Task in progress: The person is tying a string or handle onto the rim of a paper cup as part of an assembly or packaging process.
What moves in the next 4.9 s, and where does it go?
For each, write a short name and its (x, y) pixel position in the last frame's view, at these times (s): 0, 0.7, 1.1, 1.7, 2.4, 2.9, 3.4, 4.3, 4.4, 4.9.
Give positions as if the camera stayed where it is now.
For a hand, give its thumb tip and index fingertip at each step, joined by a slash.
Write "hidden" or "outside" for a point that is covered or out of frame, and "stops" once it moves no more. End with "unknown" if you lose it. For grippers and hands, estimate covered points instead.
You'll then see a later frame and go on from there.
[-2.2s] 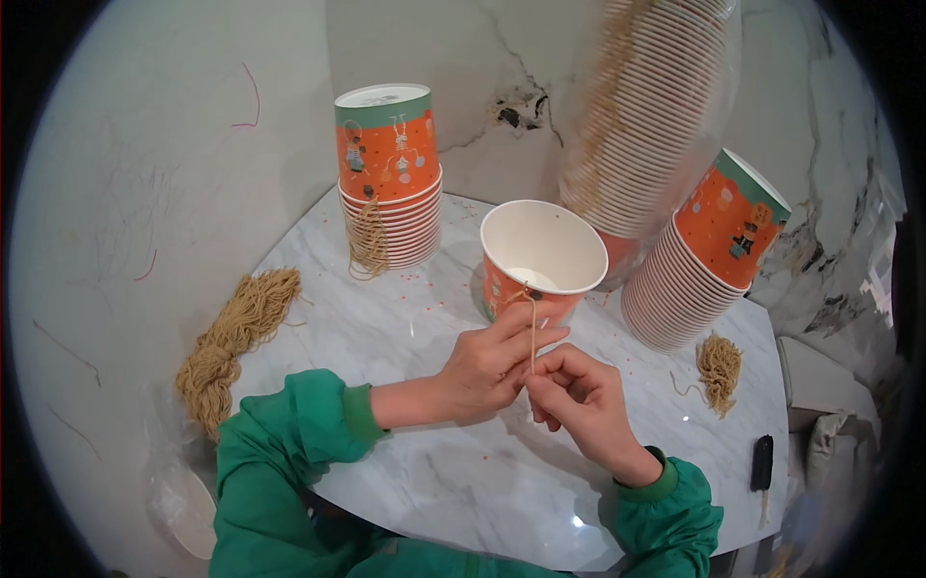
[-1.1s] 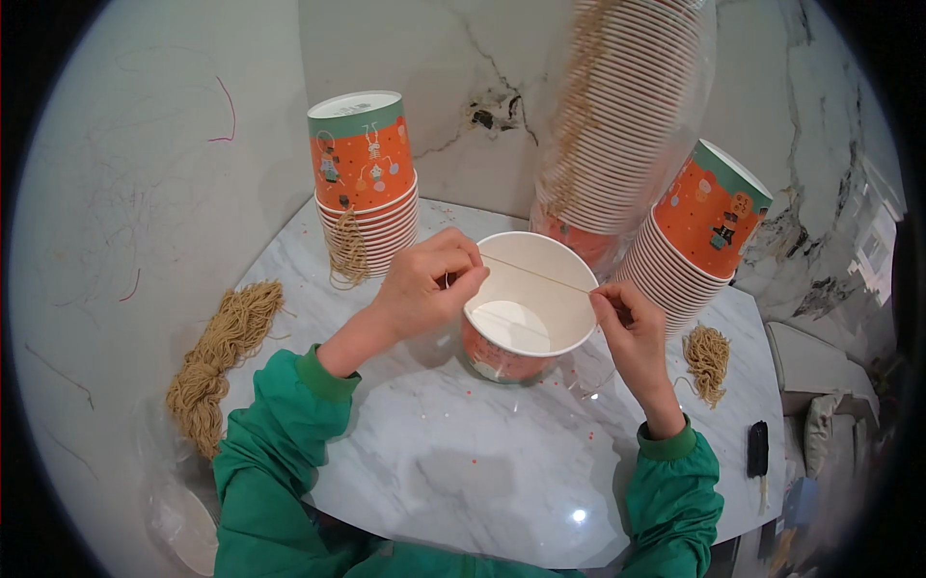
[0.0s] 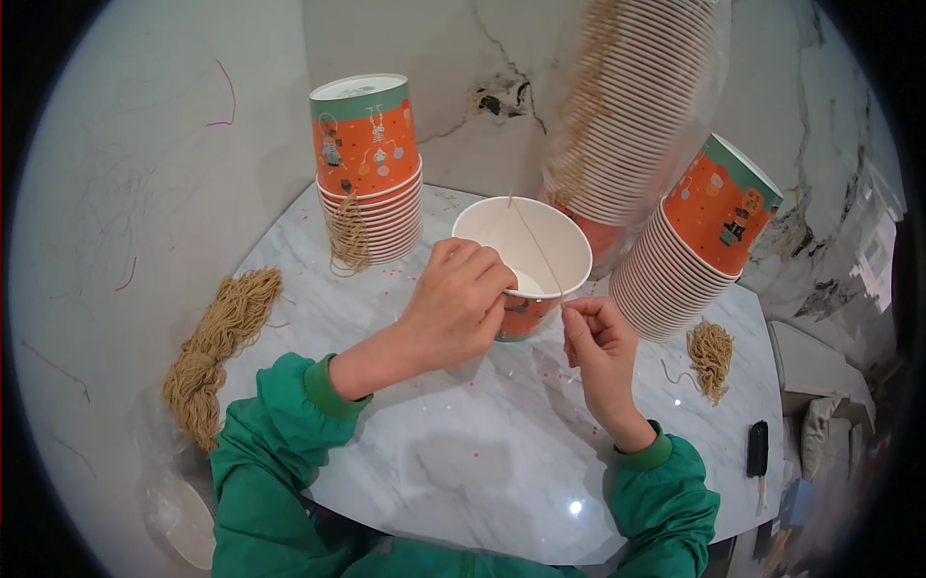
piece of tan twine: (547, 263) (541, 276) (552, 279) (581, 276) (570, 270) (573, 273) (571, 273) (577, 276) stops
left hand: (494, 300)/(502, 290) (522, 323)/(521, 307) (541, 334)/(538, 344) (504, 282)/(499, 291) (523, 330)/(519, 328) (522, 334)/(516, 336) (514, 320)/(510, 317) (513, 310)/(530, 296) stops
right hand: (572, 310)/(568, 308) (550, 329)/(545, 321) (568, 318)/(559, 317) (599, 295)/(586, 298) (530, 352)/(532, 310) (539, 343)/(543, 333) (544, 338)/(547, 338) (547, 324)/(547, 329) stops

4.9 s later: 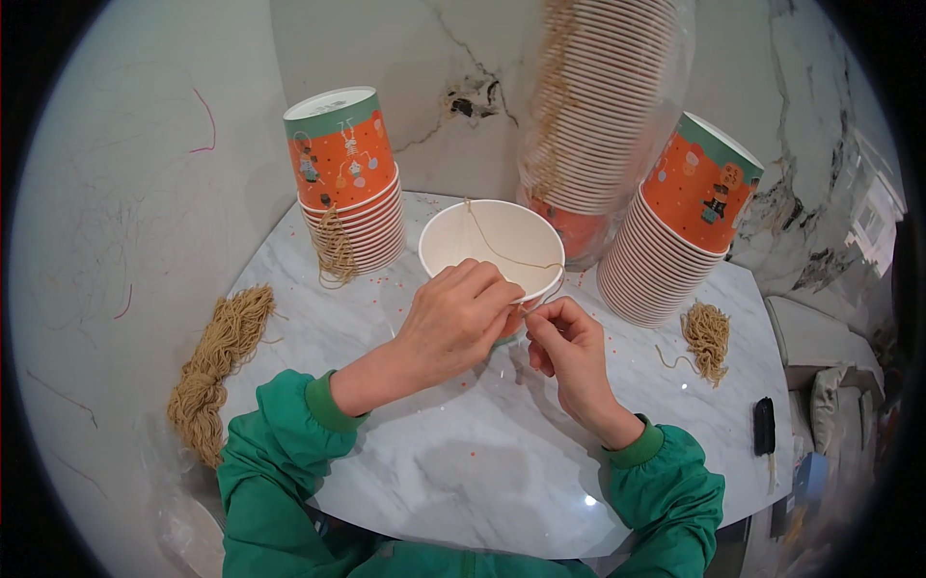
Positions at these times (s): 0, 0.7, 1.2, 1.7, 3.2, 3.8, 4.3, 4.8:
piece of tan twine: (558, 270) (558, 271) (558, 270) (559, 270) (542, 271) (521, 278) (530, 265) (527, 267)
left hand: (502, 311)/(514, 296) (511, 296)/(512, 301) (516, 300)/(512, 306) (514, 301)/(511, 306) (502, 276)/(497, 279) (458, 246)/(453, 247) (449, 256)/(445, 248) (498, 301)/(510, 301)
right hand: (531, 317)/(531, 323) (527, 312)/(527, 318) (526, 309)/(523, 320) (526, 307)/(525, 316) (518, 319)/(521, 316) (529, 318)/(530, 307) (532, 315)/(538, 288) (529, 315)/(528, 277)

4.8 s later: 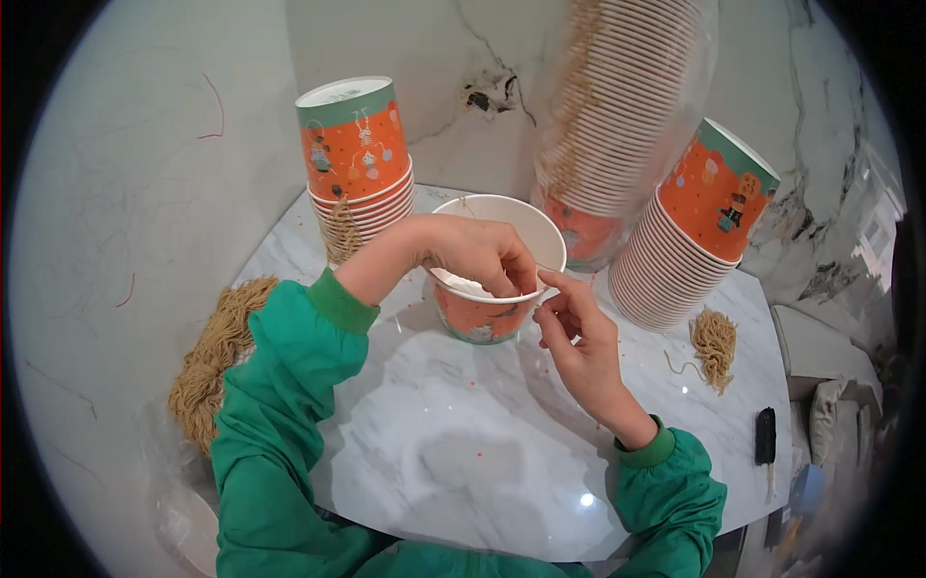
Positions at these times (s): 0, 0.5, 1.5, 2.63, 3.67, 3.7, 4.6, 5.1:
orange and green paper cup: (493, 269) (496, 272) (506, 268) (500, 262) (500, 263) (500, 262) (500, 259) (513, 257)
left hand: (511, 301)/(523, 301) (517, 301)/(511, 304) (503, 278)/(492, 280) (489, 358)/(484, 365) (514, 337)/(513, 338) (513, 334)/(512, 335) (504, 311)/(504, 318) (515, 290)/(514, 299)
right hand: (542, 316)/(543, 278) (543, 309)/(540, 284) (548, 307)/(545, 275) (501, 350)/(492, 345) (507, 346)/(501, 352) (507, 346)/(501, 352) (533, 303)/(542, 293) (527, 333)/(531, 324)

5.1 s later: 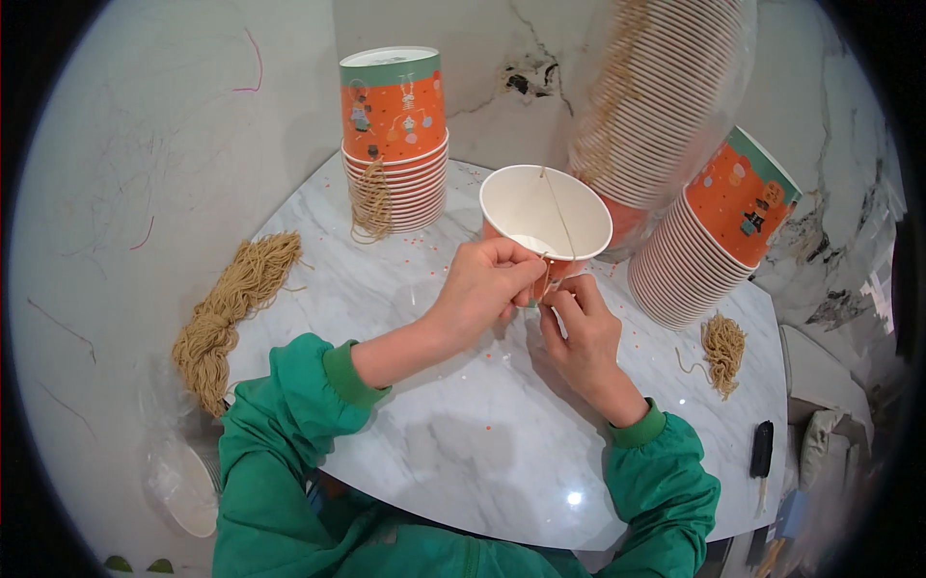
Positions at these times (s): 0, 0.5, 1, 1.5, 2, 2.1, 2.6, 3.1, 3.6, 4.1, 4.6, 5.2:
left hand: (542, 266)/(541, 275) (530, 276)/(531, 285) (535, 264)/(542, 269) (538, 269)/(535, 272) (541, 273)/(541, 275) (544, 277)/(545, 279) (547, 276)/(548, 279) (548, 280)/(551, 282) (545, 276)/(547, 280) (543, 265)/(540, 272) (544, 266)/(537, 277) (524, 274)/(517, 271)
right hand: (548, 312)/(553, 303) (566, 298)/(565, 287) (553, 305)/(559, 294) (559, 294)/(561, 282) (562, 293)/(561, 285) (563, 293)/(560, 284) (564, 285)/(561, 280) (561, 285)/(558, 284) (560, 281)/(561, 282) (551, 291)/(557, 290) (543, 303)/(545, 292) (536, 276)/(543, 268)

